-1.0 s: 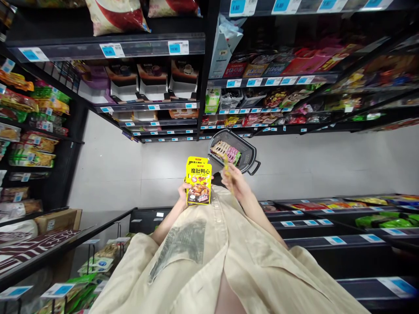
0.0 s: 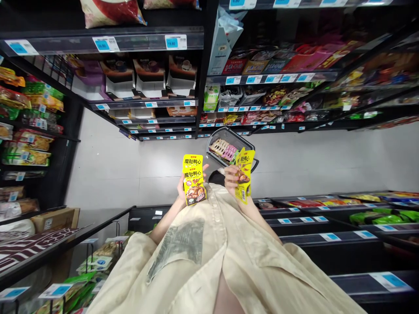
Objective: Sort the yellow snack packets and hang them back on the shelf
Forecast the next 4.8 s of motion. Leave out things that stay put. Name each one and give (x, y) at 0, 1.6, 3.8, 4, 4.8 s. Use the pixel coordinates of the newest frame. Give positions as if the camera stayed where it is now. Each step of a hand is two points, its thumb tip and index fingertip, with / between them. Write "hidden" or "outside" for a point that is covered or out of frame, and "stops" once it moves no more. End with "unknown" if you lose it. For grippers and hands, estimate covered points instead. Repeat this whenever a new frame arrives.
bunch of yellow snack packets: (194, 180) (219, 174) (280, 143) (282, 138) (264, 136)
left hand: (186, 172)/(202, 166) (212, 172)/(216, 172) (275, 154)/(270, 151) (275, 146)/(273, 144) (254, 139)/(263, 138)

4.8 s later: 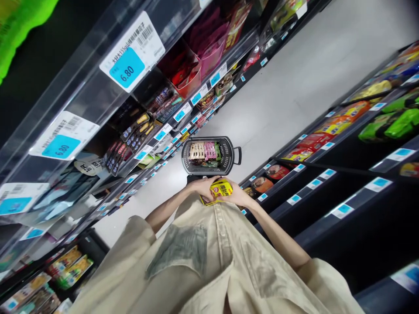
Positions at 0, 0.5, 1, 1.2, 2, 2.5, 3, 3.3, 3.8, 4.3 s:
bunch of yellow snack packets: (219, 190) (223, 195) (222, 183) (226, 178) (221, 171) (220, 163) (208, 138) (194, 141) (195, 144) (193, 140)
display box of yellow snack packets: hidden hidden (189, 134) (189, 134) (187, 137) (189, 143) (191, 146) stops
left hand: (212, 201)/(222, 180) (217, 202)/(226, 181) (220, 164)/(223, 164) (189, 142)/(197, 145) (184, 137)/(189, 133) (189, 147)/(194, 144) (189, 151)/(196, 149) (188, 150)/(193, 147) stops
right hand: (218, 199)/(216, 183) (222, 199)/(222, 192) (224, 182)/(224, 180) (226, 177)/(227, 176) (220, 170)/(222, 171) (218, 162)/(221, 163) (207, 143)/(208, 137) (196, 141)/(193, 140) (200, 145)/(193, 145) (199, 141)/(194, 141)

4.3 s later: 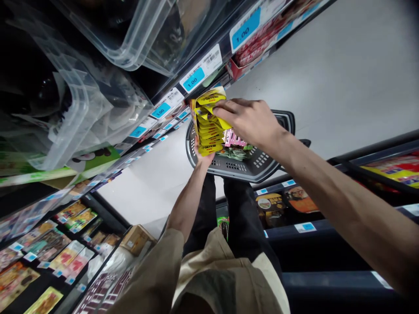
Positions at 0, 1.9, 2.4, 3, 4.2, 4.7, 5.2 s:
bunch of yellow snack packets: (211, 113) (205, 111) (204, 108) (194, 114) (195, 117) (195, 113) (205, 103)
display box of yellow snack packets: (209, 124) (205, 121) (205, 125) (204, 120) (205, 120) (202, 122) (202, 118)
left hand: (196, 134)/(205, 126) (194, 130)/(204, 124) (195, 130)/(206, 127) (197, 128)/(209, 124) (196, 126)/(208, 123) (200, 126)/(207, 123) (195, 127)/(208, 123)
right hand: (228, 118)/(213, 115) (205, 133)/(195, 114) (196, 124)/(193, 96) unknown

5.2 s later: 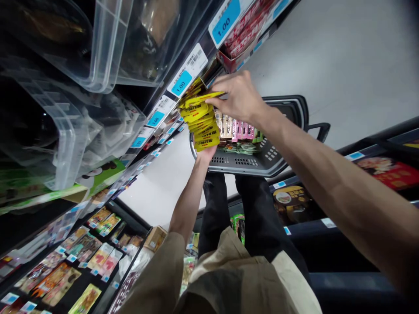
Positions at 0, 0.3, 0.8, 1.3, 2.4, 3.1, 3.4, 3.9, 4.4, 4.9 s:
display box of yellow snack packets: (200, 120) (199, 120) (199, 117) (195, 115) hidden (188, 88) (192, 87) (195, 83) (195, 83) (197, 79)
red snack display box: (244, 37) (244, 37) (244, 37) (244, 37) (244, 37) (244, 37) (244, 37) (228, 30) (231, 36) (233, 30)
right hand: (203, 101)/(201, 107) (202, 108)/(199, 116) (192, 100)/(193, 109) (188, 98)/(190, 101) (256, 169)/(252, 168) (260, 165)/(256, 164) (257, 115)/(274, 93) (217, 57)/(237, 21) (218, 60)/(240, 25) (220, 55)/(243, 19)

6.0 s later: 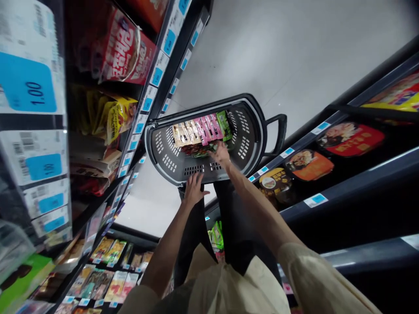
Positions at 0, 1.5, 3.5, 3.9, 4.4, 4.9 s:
bunch of pink snack packets: (209, 128) (194, 166) outside outside outside outside
left hand: (206, 190)/(203, 174) (201, 160)/(198, 161) outside outside outside outside
right hand: (209, 152)/(216, 143) (214, 135)/(219, 132) unknown

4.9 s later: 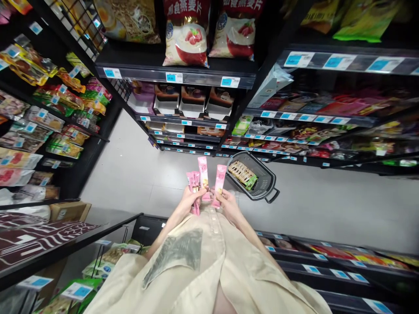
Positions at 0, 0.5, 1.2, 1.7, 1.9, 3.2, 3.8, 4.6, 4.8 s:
bunch of pink snack packets: (197, 187) (194, 194) (199, 193) (206, 190) (206, 189) (201, 189) (202, 190) (205, 195) (206, 195)
pink snack packet: (219, 185) (224, 177) (219, 177) (222, 175) (222, 174) (221, 172) (222, 178) (214, 194) (217, 195)
left hand: (207, 189)/(202, 196) (204, 198)/(200, 201) (209, 199)/(202, 205) (215, 195)/(205, 203) (216, 194)/(209, 199) (209, 190)/(203, 200) (211, 191)/(204, 200) (209, 203)/(214, 205) (211, 206)/(213, 211)
right hand: (215, 193)/(212, 189) (219, 183)/(214, 179) (217, 183)/(215, 184) (220, 185)/(219, 186) (218, 186)/(218, 184) (221, 180)/(225, 179) (212, 182)/(214, 180) (208, 196)/(209, 194) (207, 203)/(211, 198)

